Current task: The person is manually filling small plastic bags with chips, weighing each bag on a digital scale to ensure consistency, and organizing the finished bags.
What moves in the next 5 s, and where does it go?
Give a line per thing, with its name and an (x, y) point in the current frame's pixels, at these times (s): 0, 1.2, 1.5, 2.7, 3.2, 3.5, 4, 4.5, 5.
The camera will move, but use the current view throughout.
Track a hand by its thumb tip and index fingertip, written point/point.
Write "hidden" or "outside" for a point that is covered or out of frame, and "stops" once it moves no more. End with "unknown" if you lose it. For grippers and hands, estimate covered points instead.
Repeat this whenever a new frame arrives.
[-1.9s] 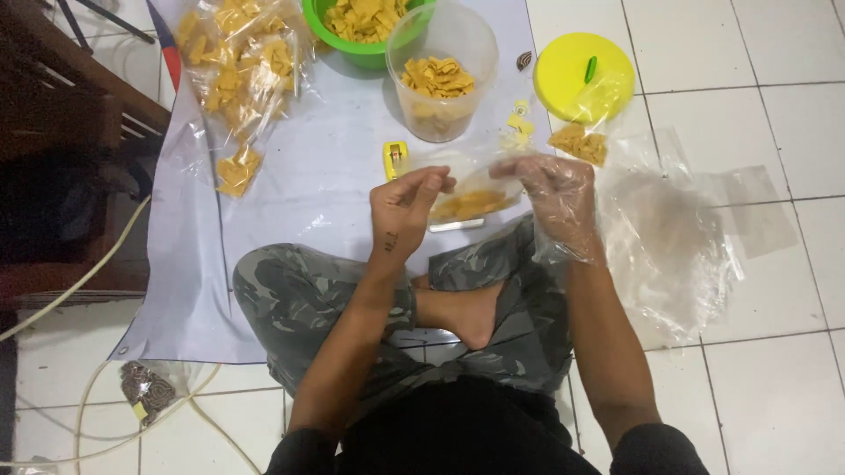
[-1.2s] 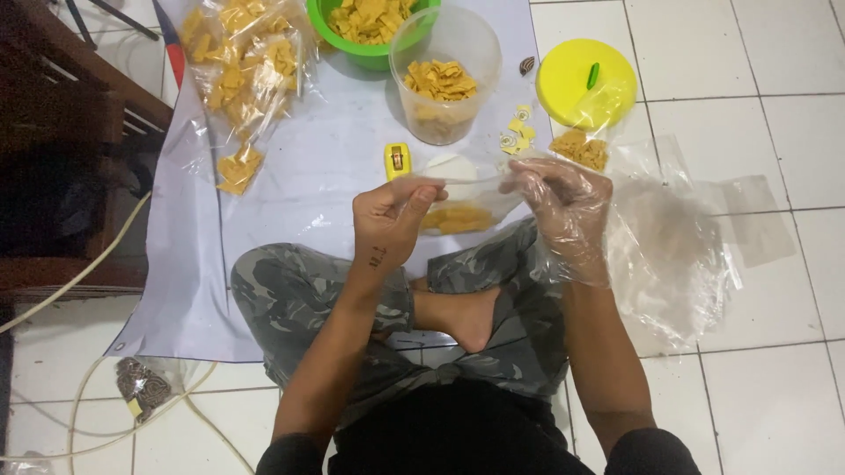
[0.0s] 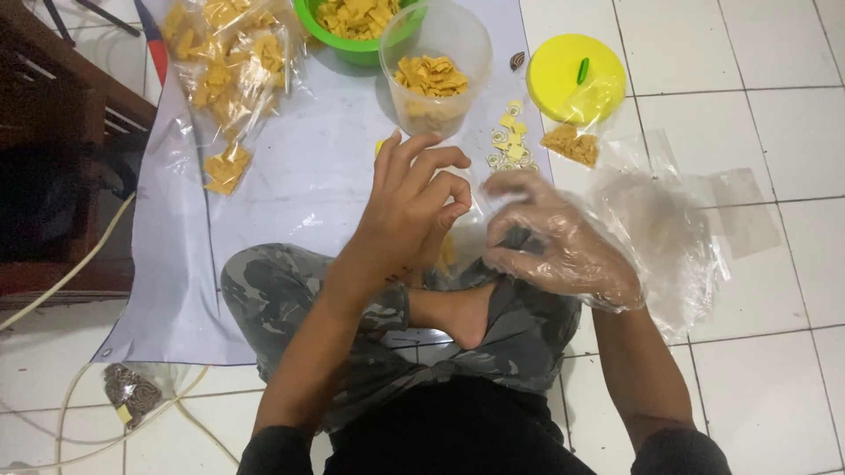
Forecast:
small clear bag of chips: (457, 240) (468, 259) (467, 269) (473, 198) (475, 204) (468, 204) (459, 208) (456, 215) (463, 218)
left hand: (469, 204)/(461, 205) (476, 268)/(468, 254) (366, 214)/(411, 120) (410, 180)/(447, 183) (435, 177)/(446, 164) (429, 181)/(446, 169) (435, 202)/(432, 189) (414, 184)/(435, 181) (431, 206)/(435, 191)
right hand: (489, 261)/(492, 248) (496, 243)/(500, 233) (510, 266)/(518, 260) (536, 180)/(516, 180) (517, 177)/(508, 186) (519, 183)/(515, 172) (518, 204)/(515, 197) (520, 196)/(520, 187) (513, 201)/(515, 189)

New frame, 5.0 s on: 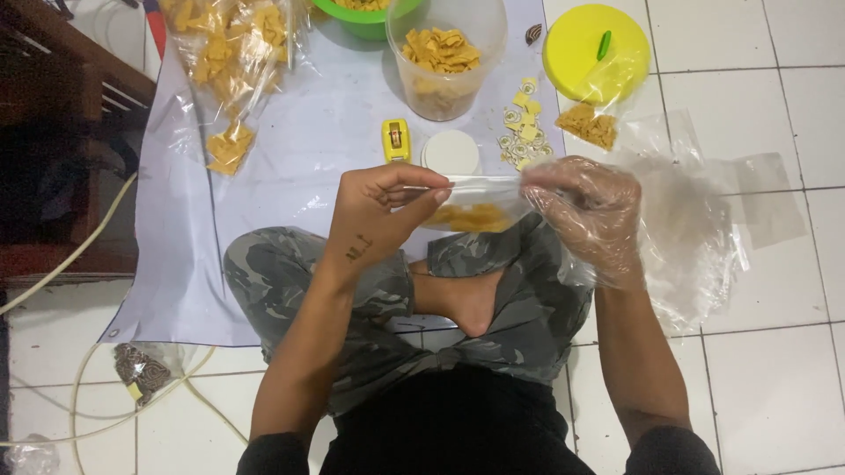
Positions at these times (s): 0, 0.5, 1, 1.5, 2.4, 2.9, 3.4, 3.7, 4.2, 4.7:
left hand: (439, 196)/(444, 180) (425, 170)/(444, 162) (432, 183)/(441, 167) (430, 180)/(440, 170) (424, 177)/(435, 161) (430, 183)/(436, 161) (418, 175)/(443, 176) (429, 180)/(437, 151) (423, 186)/(445, 185) (431, 181)/(443, 163)
right hand: (527, 191)/(530, 179) (531, 184)/(529, 175) (530, 182)/(532, 177) (514, 183)/(510, 171) (526, 180)/(527, 169) (522, 188)/(529, 175) (537, 175)/(525, 177) (523, 173)/(528, 151) (530, 178)/(525, 170) (518, 173)/(511, 163)

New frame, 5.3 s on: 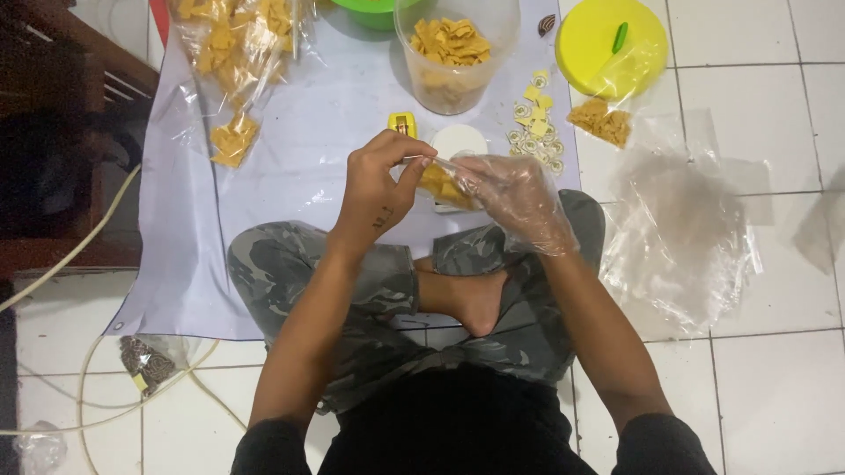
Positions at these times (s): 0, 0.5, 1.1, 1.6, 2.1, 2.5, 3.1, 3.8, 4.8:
small clear bag of chips: (446, 182) (501, 148) (489, 170) (478, 180) (472, 185) (472, 188) (471, 190) (468, 188) (470, 204)
left hand: (426, 154)/(436, 153) (311, 215)/(285, 206) (391, 148)/(378, 153) (401, 146)/(401, 156) (403, 148)/(405, 155) (405, 149)/(407, 159) (404, 152)/(403, 166) (403, 171)/(407, 186) (454, 171)/(437, 158)
right hand: (455, 180)/(454, 174) (525, 143)/(527, 139) (514, 168)/(515, 166) (503, 177)/(501, 176) (496, 180)/(494, 181) (495, 184)/(494, 185) (494, 185)/(491, 186) (492, 180)/(493, 178) (501, 200)/(497, 195)

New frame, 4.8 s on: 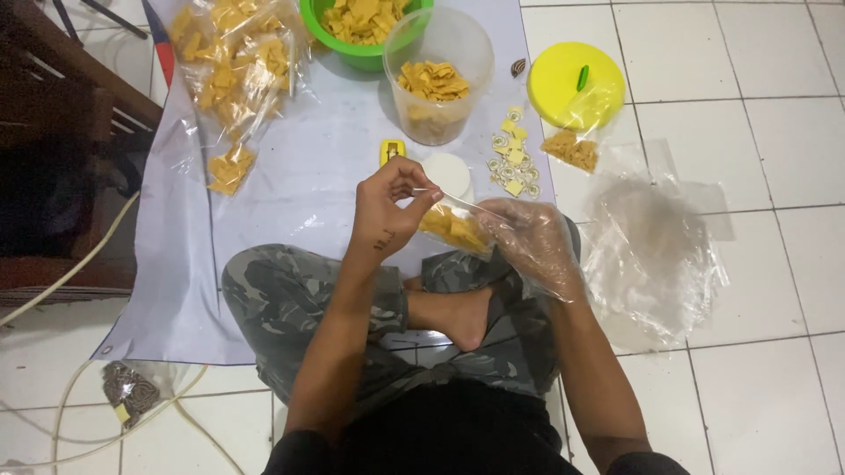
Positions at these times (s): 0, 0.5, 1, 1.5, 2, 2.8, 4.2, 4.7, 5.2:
small clear bag of chips: (454, 223) (467, 210) (482, 223) (481, 222) (482, 231) (479, 232) (333, 173) (334, 175) (341, 174)
small clear plastic bag: hidden hidden hidden hidden hidden hidden hidden (654, 230) (683, 201)
left hand: (439, 194)/(424, 184) (480, 217)/(488, 213) (482, 217)/(489, 192) (481, 212)/(479, 182) (485, 227)/(476, 215) (453, 224)/(449, 229) (328, 180)/(308, 159) (331, 186)/(313, 166) (354, 190)/(342, 165)
right hand: (482, 218)/(478, 214) (497, 211)/(492, 206) (498, 213)/(496, 209) (494, 218)/(493, 215) (495, 223)/(491, 219) (496, 242)/(496, 205) (615, 229)/(651, 226) (639, 222)/(663, 232) (715, 203)/(712, 189)

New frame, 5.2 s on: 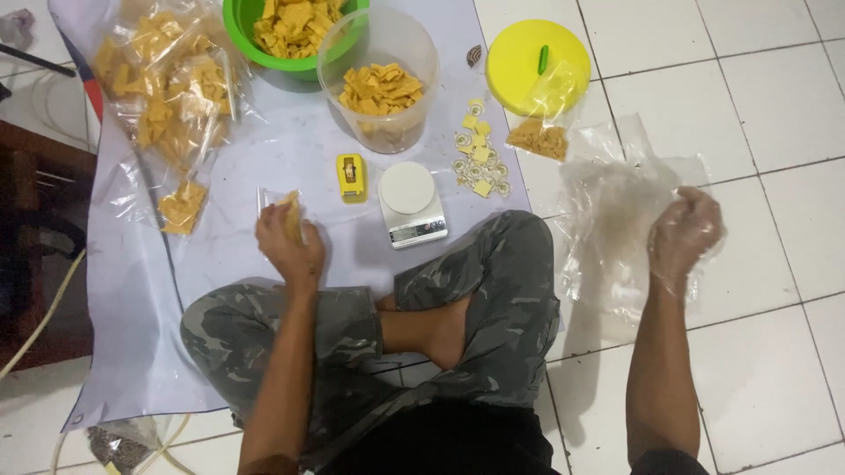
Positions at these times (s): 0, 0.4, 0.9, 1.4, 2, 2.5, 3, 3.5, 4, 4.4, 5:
small clear plastic bag: (654, 205) (520, 207) (465, 230) (458, 232) (450, 273) (432, 275) (415, 264) (416, 254) (396, 275) (381, 263) (380, 260)
left hand: (306, 227)/(289, 204) (435, 259)/(428, 198) (418, 230)/(417, 225) (408, 222)/(413, 227) (467, 282)/(444, 236) (415, 271)/(413, 234) (380, 263)/(338, 254) (381, 256)/(370, 207) (351, 253)/(357, 210) (338, 250)/(348, 220) (340, 246)/(352, 226)
right hand: (687, 205)/(682, 190) (569, 212)/(566, 217) (513, 229)/(511, 215) (499, 220)/(495, 240) (443, 265)/(463, 274) (432, 258)/(444, 275) (417, 255)/(424, 232) (447, 251)/(442, 210) (409, 286)/(402, 259) (496, 162)/(493, 149) (470, 165)/(482, 150)

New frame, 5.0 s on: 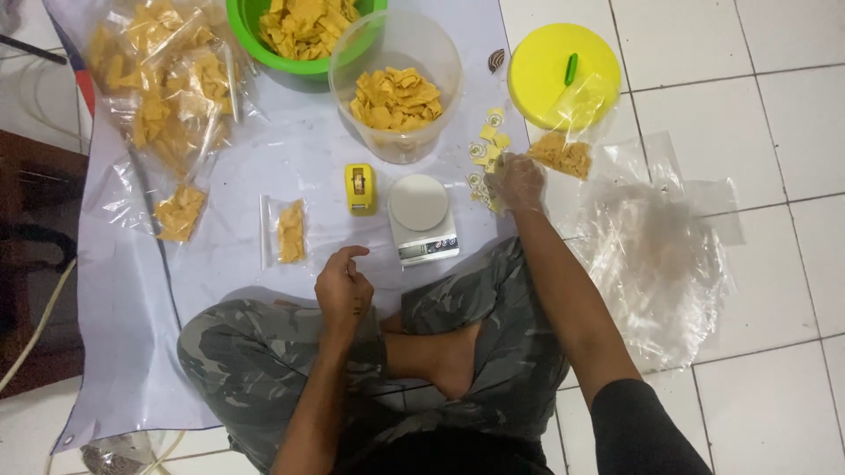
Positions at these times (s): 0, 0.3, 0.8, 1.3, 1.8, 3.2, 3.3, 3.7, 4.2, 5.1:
small clear plastic bag: (392, 290) (392, 290) (424, 277) (401, 267) (383, 219) (428, 230) (427, 231) (410, 258) (369, 253) (362, 232)
handful of yellow chips: hidden hidden hidden hidden hidden (469, 209) (462, 227) (409, 244) (362, 254) hidden
left hand: (350, 274)/(364, 253) (354, 273)/(366, 254) (389, 273)/(402, 245) (321, 244)/(348, 220) (339, 231)/(345, 224) (410, 243)/(402, 221) (406, 241)/(400, 221) (399, 249)/(396, 237) (350, 233)/(352, 217) (356, 225)/(347, 203)
right hand: (488, 179)/(501, 164) (498, 171)/(504, 167) (427, 282)/(429, 230) (430, 255)/(427, 242) (433, 142)/(425, 147) (484, 219)/(484, 226) (470, 237)/(475, 245) (414, 250)/(435, 248) (443, 81)/(436, 76) (433, 102)/(442, 98)

